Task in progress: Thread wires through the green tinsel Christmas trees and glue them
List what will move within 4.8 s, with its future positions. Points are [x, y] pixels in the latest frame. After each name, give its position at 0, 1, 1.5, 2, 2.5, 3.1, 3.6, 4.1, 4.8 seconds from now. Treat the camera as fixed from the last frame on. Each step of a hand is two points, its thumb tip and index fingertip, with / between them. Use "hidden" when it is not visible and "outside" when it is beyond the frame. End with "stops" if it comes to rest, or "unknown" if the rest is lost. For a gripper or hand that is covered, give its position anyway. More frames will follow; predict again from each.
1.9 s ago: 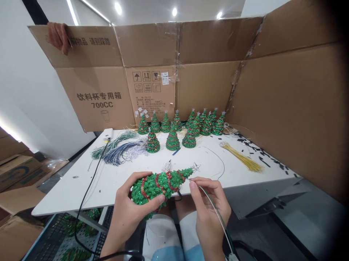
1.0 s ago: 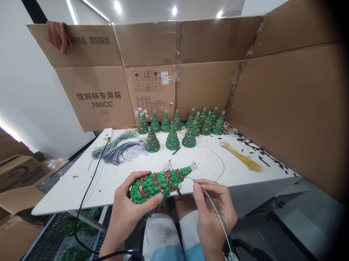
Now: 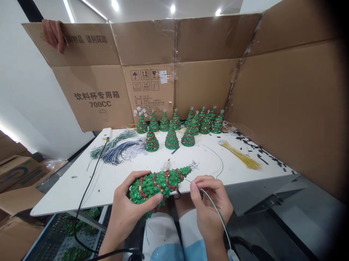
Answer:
thin green wire: [196, 186] [199, 188] [200, 188] [203, 188] [201, 189] [201, 189] [199, 198] stops
right hand: [194, 181]/[199, 187] [194, 180]/[198, 185] [193, 184]/[198, 187] [198, 182]/[203, 186] [195, 183]/[200, 188] [196, 184]/[201, 191] [190, 188]/[193, 195] [192, 186]/[191, 196] [192, 188]/[195, 199]

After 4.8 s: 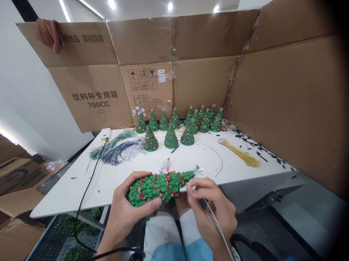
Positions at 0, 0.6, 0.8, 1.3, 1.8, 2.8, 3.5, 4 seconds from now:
left hand: [161, 196]/[152, 177] [160, 195]/[150, 176] [160, 195]/[150, 176] [161, 195]/[151, 176] [156, 191]/[148, 175] stops
right hand: [191, 187]/[193, 198] [191, 184]/[192, 195] [191, 185]/[191, 196] [191, 185]/[191, 196] [192, 184]/[197, 194] [186, 188]/[184, 197] [185, 186]/[186, 195] [184, 185]/[184, 194]

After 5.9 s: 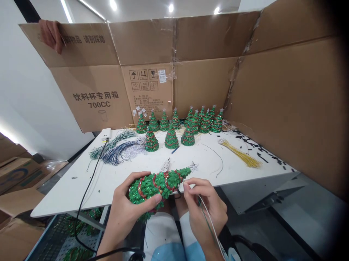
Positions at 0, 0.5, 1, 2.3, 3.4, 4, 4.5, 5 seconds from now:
thin green wire: [197, 199] [200, 202] [200, 202] [194, 188] [196, 186] [195, 187] [195, 186] [206, 192]
right hand: [187, 184]/[190, 194] [188, 184]/[192, 194] [188, 184]/[191, 193] [187, 182]/[189, 186] [190, 185]/[189, 184] [192, 186]/[193, 186] [189, 185]/[189, 186] [192, 181]/[199, 182]

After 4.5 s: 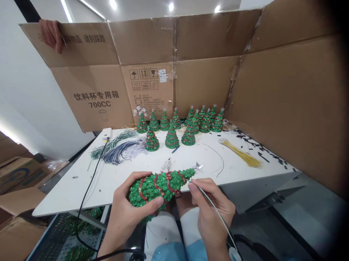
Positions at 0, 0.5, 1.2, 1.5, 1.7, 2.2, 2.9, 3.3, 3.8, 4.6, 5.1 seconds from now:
thin green wire: [196, 186] [206, 191] [195, 185] [196, 186] [196, 186] [197, 186] [195, 187] [198, 184] [196, 187] stops
right hand: [189, 185]/[190, 185] [193, 180]/[199, 181] [189, 181]/[194, 187] [191, 183]/[195, 187] [192, 184]/[195, 187] [190, 182]/[195, 189] [188, 182]/[193, 187] [192, 179]/[197, 186] [190, 183]/[195, 189] stops

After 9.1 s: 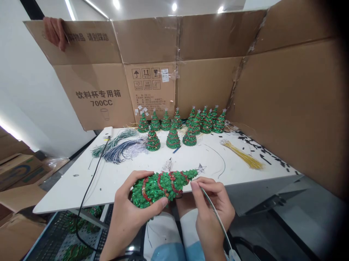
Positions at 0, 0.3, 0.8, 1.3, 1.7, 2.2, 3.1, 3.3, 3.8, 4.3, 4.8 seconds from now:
right hand: [192, 183]/[197, 189] [196, 182]/[200, 187] [197, 182]/[202, 188] [196, 183]/[202, 189] [195, 181]/[201, 184] [197, 179]/[201, 182] [196, 181]/[200, 184] [197, 180]/[201, 184] [193, 183]/[197, 187] [189, 181]/[191, 188] [187, 180]/[184, 174]

